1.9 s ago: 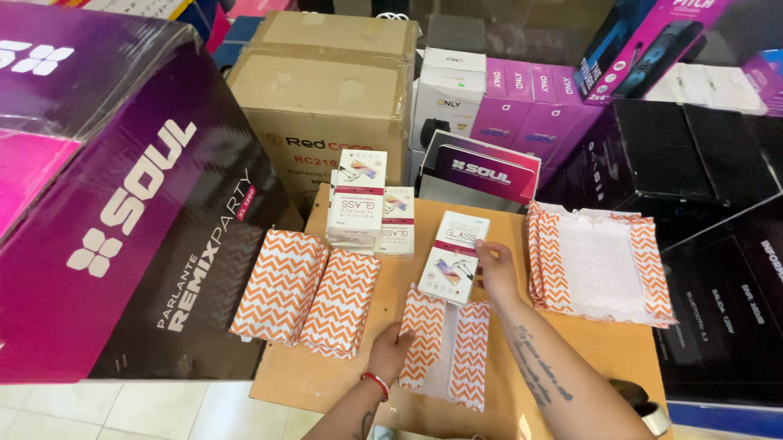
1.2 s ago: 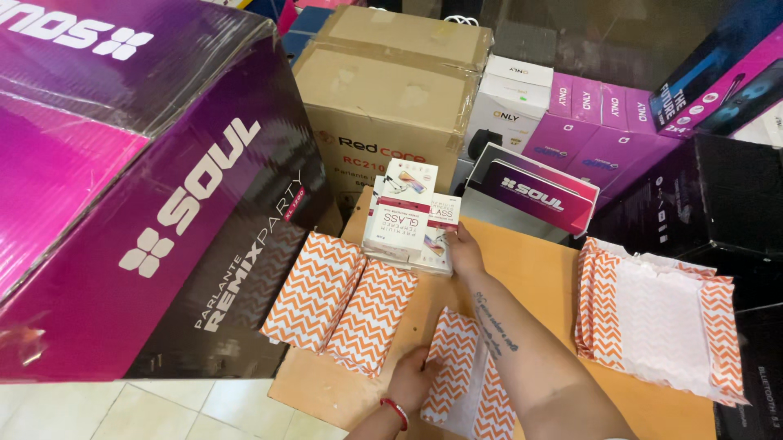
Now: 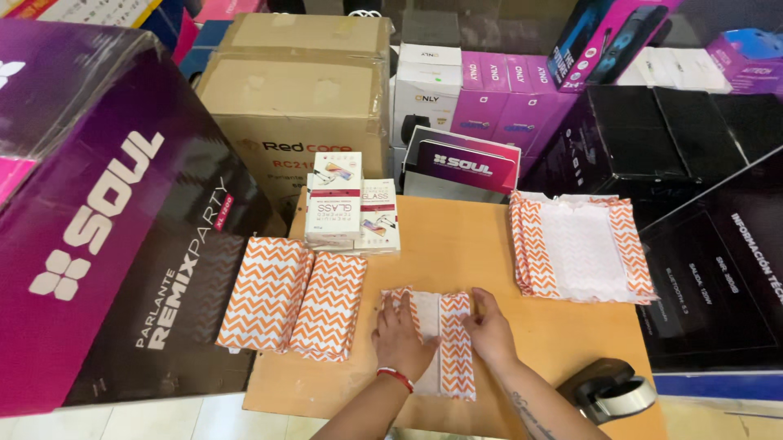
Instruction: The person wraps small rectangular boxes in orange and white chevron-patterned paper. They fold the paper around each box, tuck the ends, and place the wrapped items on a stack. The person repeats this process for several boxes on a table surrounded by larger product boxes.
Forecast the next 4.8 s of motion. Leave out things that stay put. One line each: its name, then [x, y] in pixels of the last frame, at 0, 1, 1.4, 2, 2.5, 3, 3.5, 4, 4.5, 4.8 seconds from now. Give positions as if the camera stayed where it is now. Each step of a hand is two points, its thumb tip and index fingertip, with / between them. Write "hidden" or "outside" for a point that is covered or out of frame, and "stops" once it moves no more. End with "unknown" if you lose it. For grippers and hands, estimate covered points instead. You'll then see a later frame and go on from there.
orange chevron wrapping sheet: [431, 342] [483, 338] [493, 313] [546, 280] [573, 247] stops
orange chevron wrapping sheet: [330, 303] [330, 303] [330, 303] [330, 303] [330, 303] [330, 303] [330, 303] [332, 296] [349, 288] [366, 309]
left hand: [432, 338]/[404, 295] [417, 278]/[430, 293] [414, 269]/[427, 283] [483, 263]/[483, 276] [523, 236]/[515, 244] [512, 259]/[495, 251] [367, 326]/[356, 289] [345, 334]/[341, 306] [337, 322]/[336, 284] [334, 315]/[336, 280]
right hand: [464, 315]/[472, 292] [572, 292]/[558, 292] [581, 315]/[569, 316] [638, 323]/[643, 299] [650, 276]/[658, 262] [600, 275]/[601, 249] [483, 342]/[468, 320] [431, 369]/[417, 354] [427, 359]/[417, 345] [403, 356]/[396, 329]

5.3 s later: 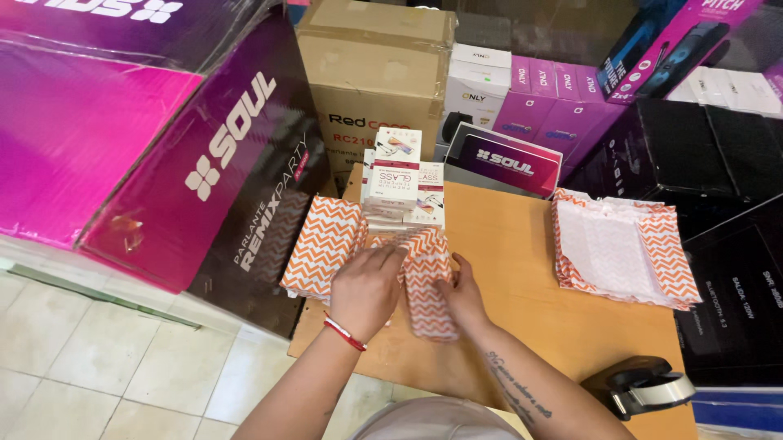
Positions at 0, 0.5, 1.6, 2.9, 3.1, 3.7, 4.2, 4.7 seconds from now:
orange chevron wrapping sheet: [429, 287] [461, 282] [410, 269] [508, 288] [516, 282] [509, 311] [508, 324] [500, 304]
chevron-wrapped box: [394, 251] [402, 257] hidden [392, 277] stops
left hand: [390, 275]/[404, 253] [367, 279]/[377, 251] [384, 258]/[379, 236] [504, 297]/[512, 284] [521, 304]/[531, 296] [494, 304]/[494, 291] [490, 312]/[479, 297] [472, 298]/[473, 277]
right hand: [437, 283]/[453, 257] [480, 270]/[472, 255] [463, 268]/[465, 239] [512, 296]/[517, 294] [516, 292]/[521, 291] [518, 303]/[525, 303] [519, 318]/[528, 317] [546, 313]/[544, 304]

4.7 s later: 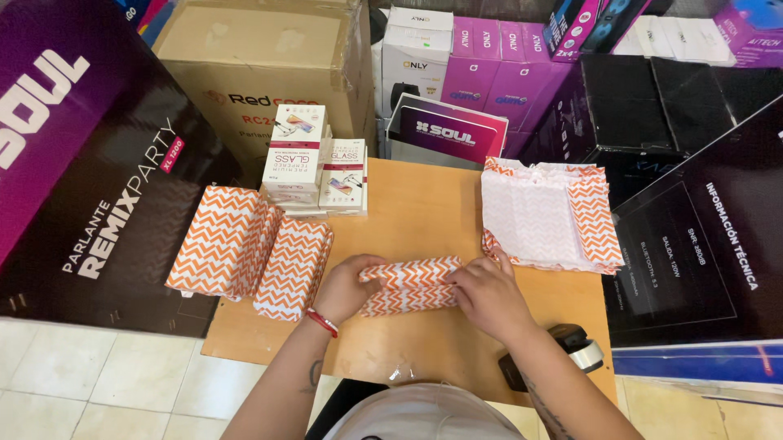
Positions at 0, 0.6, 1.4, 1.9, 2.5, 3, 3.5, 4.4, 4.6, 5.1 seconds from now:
orange chevron wrapping sheet: [412, 286] [408, 291] [406, 286] [411, 281] [387, 268] [413, 259] [427, 279] [446, 233] [463, 228] [500, 217]
left hand: [382, 282]/[385, 261] [419, 297]/[420, 294] [428, 294]/[426, 287] [420, 284]/[419, 278] [365, 227]/[373, 228] [362, 204]/[372, 204] [374, 222]/[384, 223] [355, 216]/[358, 215] [357, 220]/[368, 235] [418, 241]/[422, 222]
right hand: [454, 292]/[452, 283] [441, 310]/[438, 284] [443, 297]/[442, 264] [461, 276]/[450, 269] [470, 272]/[465, 259] [463, 257]/[424, 267] [471, 261]/[447, 253] [547, 240]/[545, 241] [558, 242]/[554, 233] [568, 255]/[571, 236]

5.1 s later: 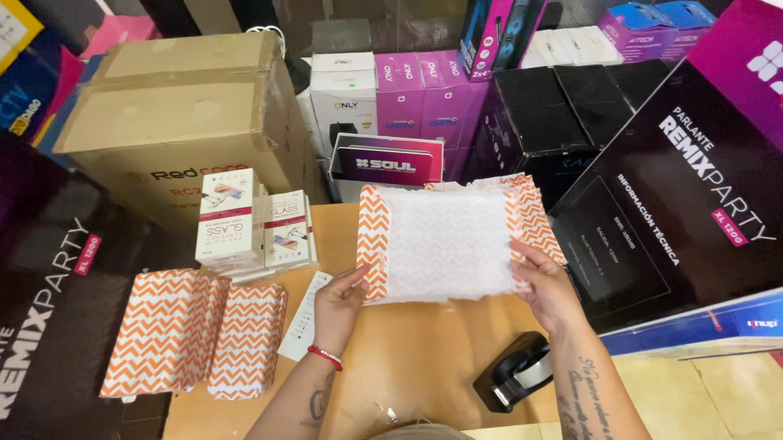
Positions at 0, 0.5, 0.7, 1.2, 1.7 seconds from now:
orange chevron wrapping sheet: [440, 243] [495, 214] [498, 221] stops
white tempered glass box: [306, 318] [306, 318] [306, 318] [317, 314] [332, 276]
left hand: [368, 283]/[367, 264] [439, 258]/[432, 237] [459, 264]/[454, 244] [351, 319]/[341, 278] [342, 280]/[316, 263]
right hand: [510, 267]/[510, 248] [576, 253]/[583, 242] [575, 263]/[586, 247] [455, 298]/[452, 281] [343, 315]/[353, 277]

